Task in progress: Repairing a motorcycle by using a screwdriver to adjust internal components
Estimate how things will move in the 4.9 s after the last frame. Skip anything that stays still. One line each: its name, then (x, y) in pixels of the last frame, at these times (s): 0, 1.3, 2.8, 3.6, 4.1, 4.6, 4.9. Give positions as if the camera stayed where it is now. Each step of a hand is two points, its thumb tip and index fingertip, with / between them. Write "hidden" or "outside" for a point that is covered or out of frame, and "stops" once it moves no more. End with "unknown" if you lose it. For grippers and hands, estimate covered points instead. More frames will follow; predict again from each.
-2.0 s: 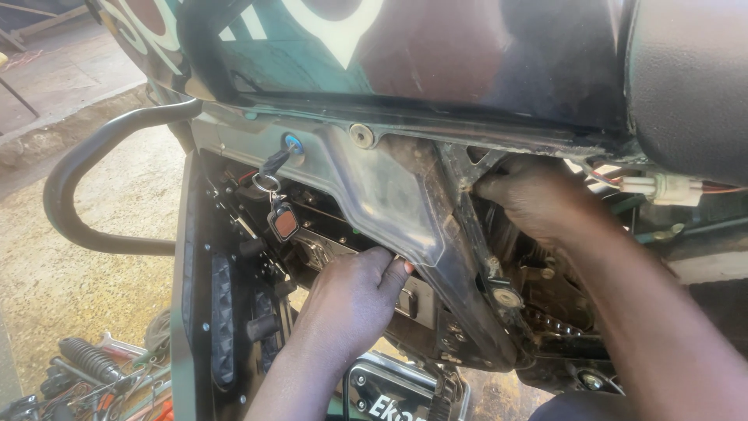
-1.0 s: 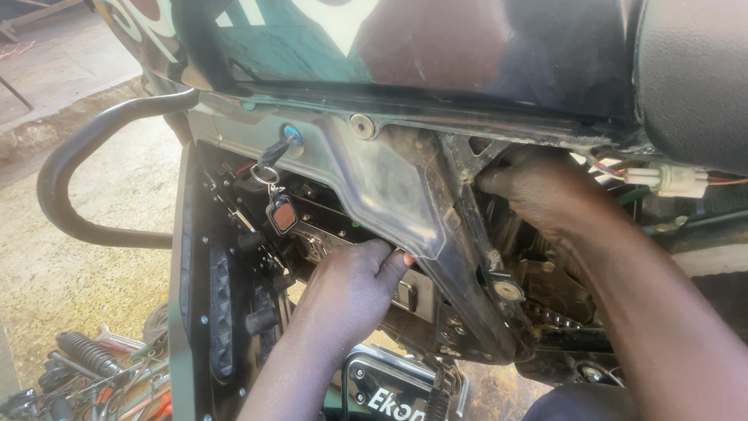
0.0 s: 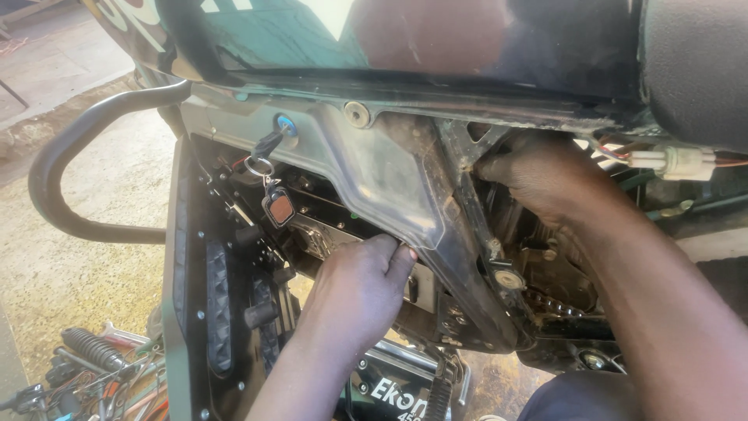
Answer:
thin silver metal hand tool: (401, 244) (387, 237) stops
left hand: (413, 255)/(396, 285) (399, 239)/(377, 271) stops

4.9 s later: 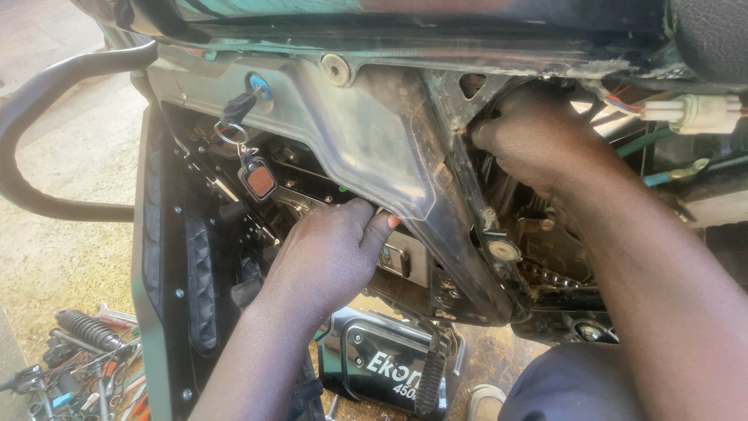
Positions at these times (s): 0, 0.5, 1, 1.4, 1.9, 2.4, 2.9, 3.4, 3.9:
left hand: (387, 214)/(367, 244) (392, 218)/(360, 243) (392, 218)/(358, 245) (391, 216)/(360, 243) (391, 217)/(360, 245) (390, 217)/(359, 245) (392, 216)/(356, 245) (389, 216)/(357, 242) (381, 236)/(354, 250)
right hand: (476, 141)/(489, 138) (479, 140)/(496, 153) (478, 137)/(495, 154) (478, 136)/(488, 153) (475, 141)/(472, 138) (474, 137)/(478, 143) (480, 138)/(496, 150) (471, 134)/(469, 134) (471, 135)/(451, 116)

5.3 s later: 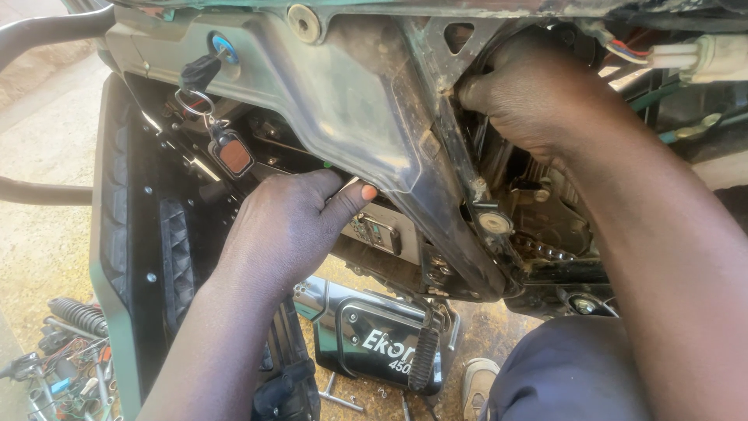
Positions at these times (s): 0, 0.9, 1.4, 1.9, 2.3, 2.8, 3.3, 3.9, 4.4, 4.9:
left hand: (369, 188)/(319, 225) (372, 187)/(330, 222) (371, 186)/(327, 228) (372, 186)/(332, 227) (373, 187)/(333, 230) (372, 187)/(331, 225) stops
right hand: (464, 101)/(447, 89) (466, 106)/(441, 90) (465, 107)/(461, 102) (461, 104)/(442, 87) (462, 99)/(482, 114) (478, 100)/(508, 91) (469, 97)/(502, 95) (473, 123)/(492, 126) (484, 157)/(501, 162) (485, 167)/(500, 174)

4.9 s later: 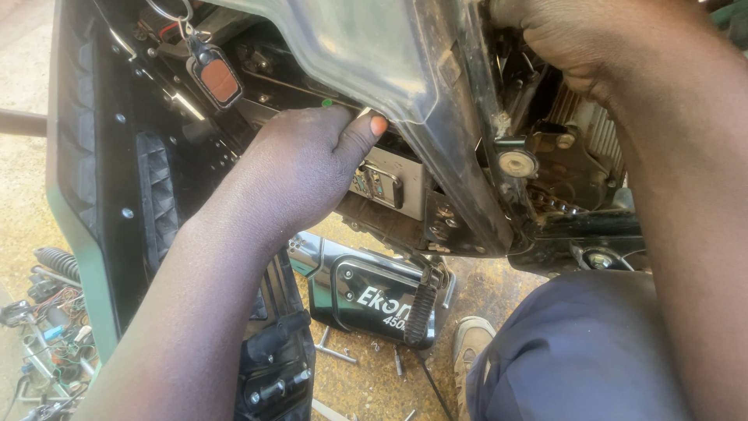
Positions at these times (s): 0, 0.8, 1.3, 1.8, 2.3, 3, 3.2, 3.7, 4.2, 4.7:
thin silver metal hand tool: (365, 112) (361, 112) (366, 111) (374, 121) (369, 126) (369, 123) (368, 122) (376, 127) (379, 126) (368, 132)
left hand: (381, 120)/(333, 166) (379, 122)/(330, 164) (383, 120)/(337, 164) (390, 126)/(349, 178) (387, 130)/(342, 175) (382, 124)/(350, 160) (385, 130)/(348, 161) (380, 139)/(358, 174) (379, 140)/(369, 169) (373, 148)/(348, 161)
right hand: (502, 121)/(518, 128) (504, 129)/(517, 139) (497, 55)/(516, 74) (500, 24)/(510, 38) (496, 23)/(515, 22) (504, 36)/(500, 19) (503, 29)/(501, 13) (490, 29)/(491, 37) (488, 31)/(494, 41) (494, 31)/(488, 37)

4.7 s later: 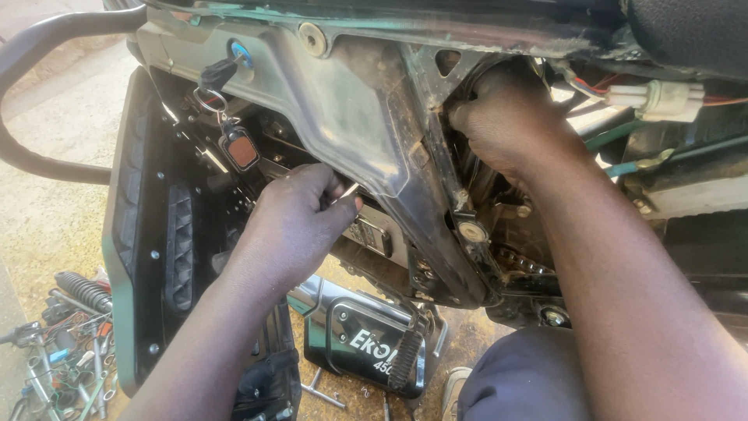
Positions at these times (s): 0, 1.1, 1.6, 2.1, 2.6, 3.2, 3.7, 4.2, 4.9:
thin silver metal hand tool: (348, 192) (345, 179) (347, 181) (363, 198) (347, 186) (359, 194) (351, 186) (356, 192) (365, 202)
left hand: (352, 204)/(330, 214) (351, 188)/(331, 212) (352, 188)/(325, 208) (371, 205)/(344, 234) (356, 196)/(328, 218) (368, 204)/(336, 233) (361, 201)/(330, 212) (370, 211)/(346, 237) (387, 217)/(360, 243)
right hand: (451, 119)/(449, 122) (443, 116)/(431, 98) (447, 116)/(445, 108) (451, 124)/(450, 119) (454, 118)/(457, 121) (448, 116)/(445, 107) (453, 117)/(450, 113) (453, 116)/(454, 117) (451, 116)/(459, 124)

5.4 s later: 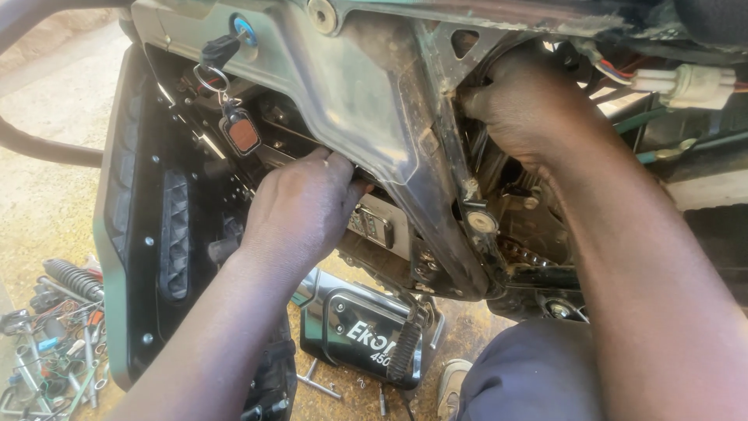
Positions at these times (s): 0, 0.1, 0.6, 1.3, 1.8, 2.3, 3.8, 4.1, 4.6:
thin silver metal hand tool: (354, 167) (355, 170) (352, 165) (365, 177) hidden hidden (352, 178) (363, 171) (362, 170)
left hand: (363, 190)/(346, 170) (365, 190)/(341, 186) (356, 186)/(338, 171) (368, 202)/(349, 206) (342, 205)/(345, 181) (361, 190)/(349, 174) (365, 198)/(338, 210) (362, 177)/(360, 200) (360, 176)/(339, 204)
right hand: (460, 110)/(447, 90) (460, 105)/(464, 102) (458, 105)/(462, 103) (465, 105)/(481, 110) (468, 114)/(459, 97) (465, 112)/(464, 109) (466, 104)/(472, 113) (465, 109)/(475, 118) (473, 110)/(485, 117)

